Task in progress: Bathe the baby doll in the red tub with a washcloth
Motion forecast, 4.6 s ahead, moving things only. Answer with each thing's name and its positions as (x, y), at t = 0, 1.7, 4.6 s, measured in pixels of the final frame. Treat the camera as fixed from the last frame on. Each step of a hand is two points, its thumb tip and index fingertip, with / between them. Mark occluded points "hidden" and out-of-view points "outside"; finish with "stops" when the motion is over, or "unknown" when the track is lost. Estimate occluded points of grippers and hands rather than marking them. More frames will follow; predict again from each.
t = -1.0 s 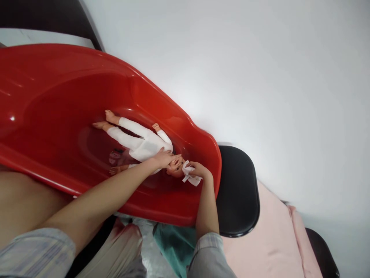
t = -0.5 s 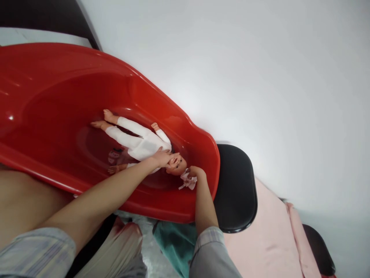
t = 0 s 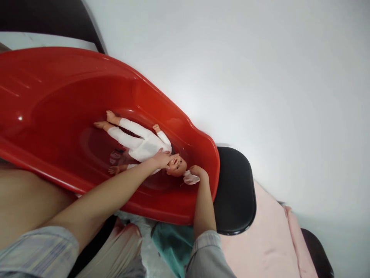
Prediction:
white washcloth: (191, 178) (173, 186) (173, 153)
left hand: (170, 169)/(178, 155) (170, 168)/(179, 154) (168, 161)/(175, 151)
right hand: (188, 170)/(187, 172) (185, 173)/(190, 167) (166, 173)/(178, 156)

